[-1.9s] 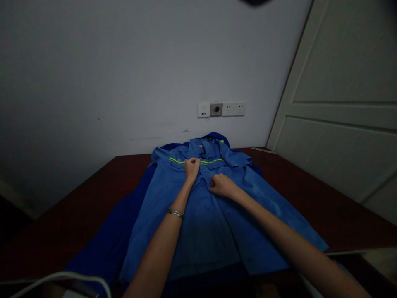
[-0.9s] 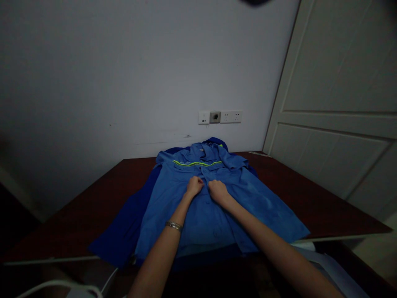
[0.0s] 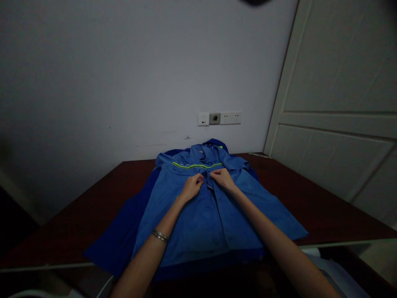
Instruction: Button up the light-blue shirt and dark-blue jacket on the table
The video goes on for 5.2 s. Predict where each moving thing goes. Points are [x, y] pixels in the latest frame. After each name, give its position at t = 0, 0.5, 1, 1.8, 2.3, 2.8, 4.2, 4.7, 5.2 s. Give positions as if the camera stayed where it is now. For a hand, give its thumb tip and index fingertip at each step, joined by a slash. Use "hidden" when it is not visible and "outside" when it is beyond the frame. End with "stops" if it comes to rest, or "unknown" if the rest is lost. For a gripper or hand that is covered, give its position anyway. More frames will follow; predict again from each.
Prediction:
left hand: [204, 183]/[206, 180] [206, 189]/[206, 187] stops
right hand: [212, 175]/[209, 177] [212, 179]/[210, 181] [211, 180]/[209, 180] [210, 182]/[207, 183] [209, 184]/[206, 184] stops

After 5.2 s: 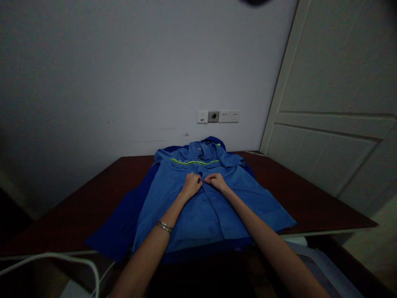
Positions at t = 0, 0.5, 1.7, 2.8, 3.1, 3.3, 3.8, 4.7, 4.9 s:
left hand: [202, 181]/[202, 181] [198, 190]/[200, 191] [208, 199]/[211, 199] [207, 196]/[209, 197] [207, 196]/[208, 196] [206, 195]/[208, 196] [206, 195]/[208, 196] stops
right hand: [205, 181]/[204, 181] [210, 197]/[209, 195] [221, 198]/[216, 187] [215, 196]/[211, 187] [214, 196]/[210, 188] [214, 193]/[209, 186] [211, 195]/[210, 189] [209, 193]/[204, 186] [210, 192]/[204, 184]

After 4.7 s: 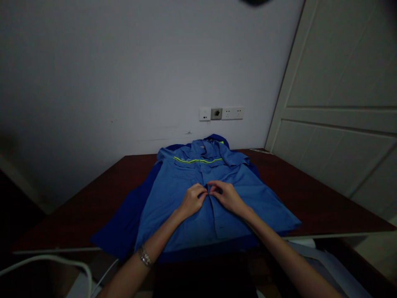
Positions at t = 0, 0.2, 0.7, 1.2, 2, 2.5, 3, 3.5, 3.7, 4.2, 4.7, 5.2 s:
left hand: [207, 193]/[210, 195] [206, 193]/[209, 194] [208, 194]/[203, 188] [207, 193]/[201, 189] [206, 194]/[204, 191] [207, 196]/[207, 195] [205, 200]/[206, 199] [215, 232]/[215, 227] [217, 235]/[216, 230] [210, 218]/[211, 217] [211, 213]/[214, 209] [213, 218]/[211, 215]
right hand: [211, 193]/[206, 185] [212, 192]/[206, 184] [212, 194]/[204, 187] [212, 191]/[208, 183] [213, 192]/[209, 183] [213, 193]/[213, 186] [222, 238]/[220, 224] [228, 232]/[223, 232] [229, 218]/[227, 221] [231, 202]/[230, 202] [224, 205]/[222, 203] [217, 209]/[215, 207]

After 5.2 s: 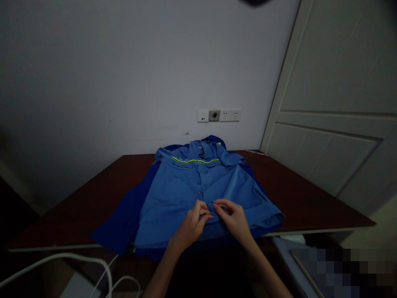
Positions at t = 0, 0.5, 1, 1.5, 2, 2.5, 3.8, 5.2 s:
left hand: [210, 214]/[208, 211] [209, 212]/[208, 209] [208, 211]/[209, 196] [209, 214]/[212, 210] [210, 215]/[209, 213] [212, 210]/[212, 212] [210, 211]/[213, 212] [210, 204]/[212, 204]
right hand: [214, 206]/[212, 205] [216, 206]/[214, 205] [216, 203]/[216, 215] [218, 208]/[212, 210] [215, 211]/[213, 212] [215, 210]/[212, 210] [216, 205]/[207, 202] [215, 200]/[212, 196]

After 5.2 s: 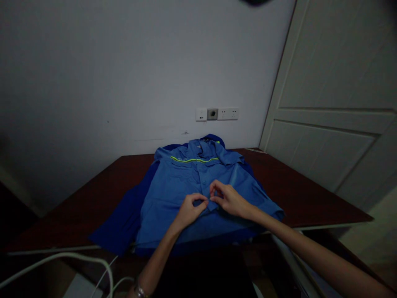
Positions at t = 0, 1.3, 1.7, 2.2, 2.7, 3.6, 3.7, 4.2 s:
left hand: [209, 203]/[211, 203] [210, 205]/[213, 207] [214, 203]/[212, 204] [215, 210]/[214, 210] [215, 223]/[213, 214] [139, 154]/[142, 154] [140, 157]/[142, 156] [145, 157]/[145, 159]
right hand: [213, 199]/[211, 195] [213, 201]/[211, 200] [213, 199]/[211, 200] [211, 204]/[213, 204] [214, 213]/[215, 212] [219, 172]/[219, 174] [222, 168]/[222, 169] [226, 165]/[226, 159]

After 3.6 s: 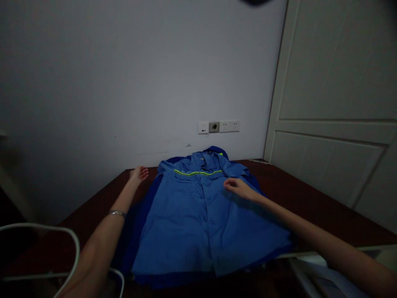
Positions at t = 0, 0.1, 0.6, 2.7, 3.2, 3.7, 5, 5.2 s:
light-blue shirt with yellow stripe: [206, 204] [206, 204] [205, 201] [203, 195] [202, 194] [202, 193] [207, 202] [207, 201]
left hand: [144, 169]/[147, 168] [144, 171]/[146, 170] [149, 171]/[149, 173] [155, 160]/[155, 161] unknown
right hand: [224, 186]/[224, 189] [227, 182]/[227, 183] [230, 179]/[230, 172] [251, 148]/[251, 151] unknown

